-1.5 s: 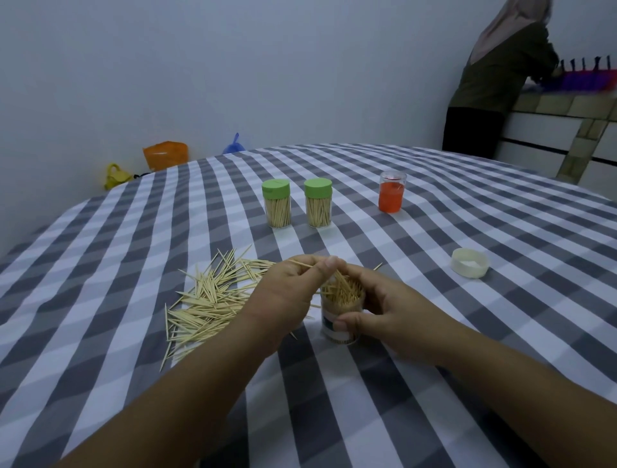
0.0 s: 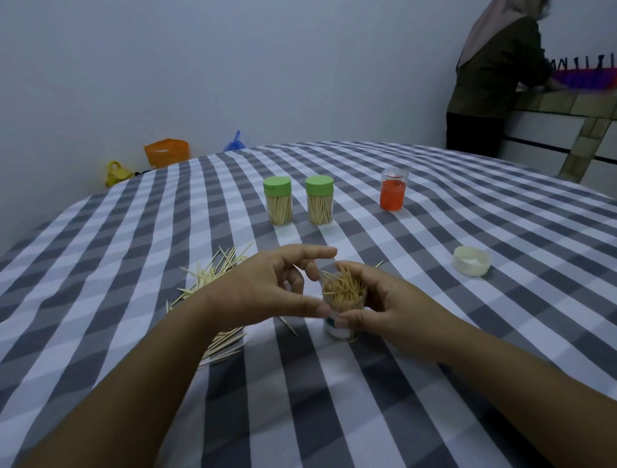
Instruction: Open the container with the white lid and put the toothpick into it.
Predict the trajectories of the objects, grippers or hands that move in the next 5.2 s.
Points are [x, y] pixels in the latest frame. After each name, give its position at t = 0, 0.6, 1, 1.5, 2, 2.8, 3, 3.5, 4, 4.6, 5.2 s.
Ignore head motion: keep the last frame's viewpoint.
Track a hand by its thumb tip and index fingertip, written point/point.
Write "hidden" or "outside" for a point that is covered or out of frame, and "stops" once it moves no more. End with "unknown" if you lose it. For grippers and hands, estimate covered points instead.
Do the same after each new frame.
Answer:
bunch of toothpicks: hidden hidden hidden hidden hidden [259, 298] [269, 288] [276, 263] [299, 244] [327, 264] [338, 280]
left hand: [331, 311]/[343, 255] [345, 275]/[351, 270] [347, 268]/[350, 253] [340, 262]/[348, 257] [251, 275]/[283, 263] [253, 303]/[270, 285] [266, 290]/[280, 278] [280, 249]/[290, 250] [295, 223]/[312, 227] [336, 243]/[344, 257] [338, 258]/[346, 258]

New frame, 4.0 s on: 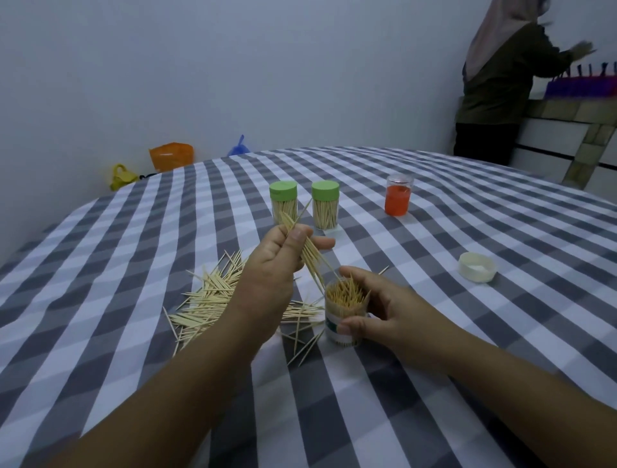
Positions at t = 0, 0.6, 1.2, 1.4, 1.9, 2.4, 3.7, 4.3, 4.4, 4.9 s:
bunch of toothpicks: [307, 249] [334, 269] [346, 285] [346, 287] [347, 288] [353, 281] hidden hidden hidden hidden
left hand: [303, 228]/[319, 232] [344, 249]/[351, 262] [346, 264]/[354, 263] [348, 268]/[355, 270] [356, 315]/[360, 279] [358, 321]/[359, 264] [365, 324]/[343, 259] [362, 319]/[353, 273] [361, 318]/[353, 275] [359, 321]/[352, 269]
right hand: [337, 321]/[335, 262] [336, 322]/[333, 264] [338, 321]/[331, 266] [338, 320]/[329, 271] [342, 327]/[340, 273] [323, 291]/[333, 257] [355, 271]/[345, 251] [352, 272]/[339, 260] [354, 281]/[324, 270] [362, 273]/[339, 252]

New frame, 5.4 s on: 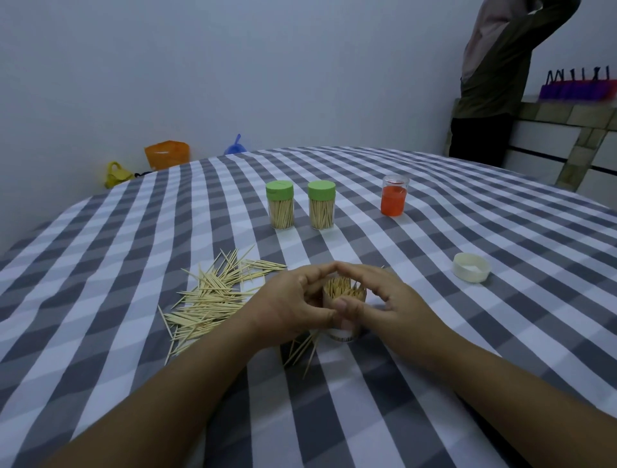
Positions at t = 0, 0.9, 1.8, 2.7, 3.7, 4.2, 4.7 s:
bunch of toothpicks: hidden [285, 308] [275, 262] [330, 268] [343, 280] [339, 280] [337, 286]
left hand: [343, 320]/[343, 265] [284, 314]/[297, 291] [279, 260]/[289, 262] [331, 251]/[331, 240] [347, 266]/[356, 262] [365, 302]/[354, 266] [359, 324]/[353, 276]
right hand: [327, 299]/[327, 258] [338, 323]/[331, 267] [332, 314]/[333, 263] [329, 315]/[327, 263] [330, 316]/[325, 266] [349, 297]/[343, 250] [352, 273]/[333, 269]

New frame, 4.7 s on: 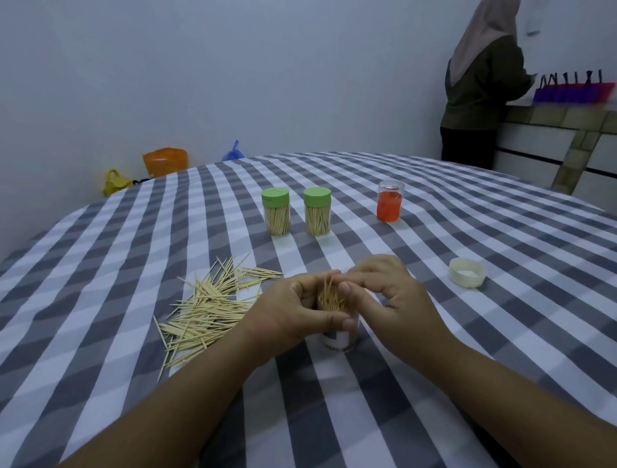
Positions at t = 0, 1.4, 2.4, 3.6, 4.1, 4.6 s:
clear toothpick container with white and teal label: [339, 322] [346, 316] [353, 314] [347, 319] stops
white round lid: [467, 272] [467, 272] [421, 258] [346, 283] stops
left hand: [354, 333]/[349, 283] [360, 324]/[346, 273] [355, 323]/[348, 274] [360, 322]/[338, 259] [362, 326]/[336, 260] [348, 322]/[334, 260]
right hand: [346, 281]/[328, 276] [395, 245]/[374, 249] [397, 261]/[415, 241] [332, 298]/[345, 264] [333, 291]/[342, 251] [329, 295]/[350, 258]

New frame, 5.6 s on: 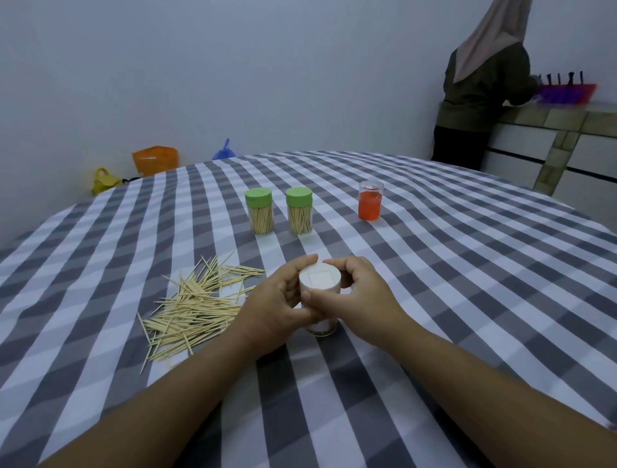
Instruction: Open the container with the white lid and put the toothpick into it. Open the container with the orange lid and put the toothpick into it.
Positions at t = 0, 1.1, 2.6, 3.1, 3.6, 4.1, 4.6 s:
clear toothpick container with white and teal label: [321, 315] [337, 217] stops
white round lid: [320, 279] [337, 193] stops
orange container: [369, 206] [371, 200] [323, 295] [322, 298] [331, 297] [340, 293] [353, 293]
clear plastic lid: [371, 187] [372, 184] [322, 277] [356, 263] [384, 280] [391, 276] [391, 276]
left hand: [321, 317]/[314, 259] [352, 202]/[323, 181] [337, 312]/[321, 266] [343, 307]/[318, 265] [352, 306]/[328, 264] [346, 315]/[332, 261] [335, 279]/[339, 269]
right hand: [303, 291]/[321, 261] [355, 198]/[387, 184] [306, 297]/[323, 265] [344, 276]/[355, 246] [369, 287]/[379, 248] [322, 294]/[341, 252] [338, 293]/[348, 254]

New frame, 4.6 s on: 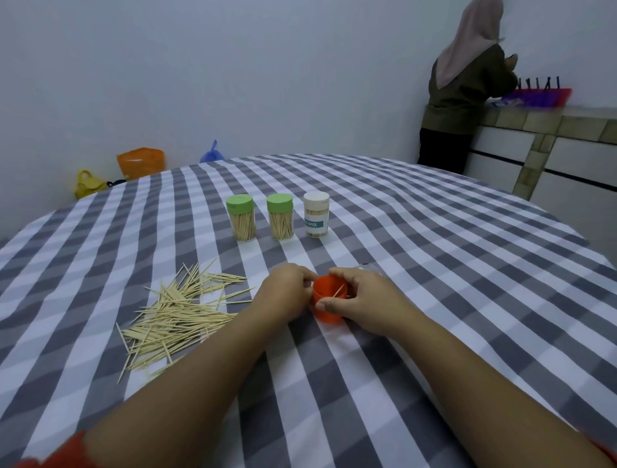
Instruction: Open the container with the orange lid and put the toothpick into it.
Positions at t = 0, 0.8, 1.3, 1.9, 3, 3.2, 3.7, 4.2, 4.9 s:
orange container: [330, 298] [285, 310] [296, 309] [263, 316] [257, 317] stops
bunch of toothpicks: hidden hidden hidden hidden [216, 312] [221, 299] [206, 257] [245, 304] [256, 306]
left hand: [315, 284]/[319, 274] [253, 323]/[252, 300] [272, 304]/[285, 294] [231, 324]/[244, 305] [209, 307]/[223, 290] [212, 294]/[229, 280] [211, 252]/[221, 246] [237, 275]/[252, 269] [224, 321]/[230, 283]
right hand: [315, 299]/[326, 260] [270, 318]/[277, 277] [286, 317]/[288, 277] [249, 324]/[257, 280] [246, 327]/[254, 280] stops

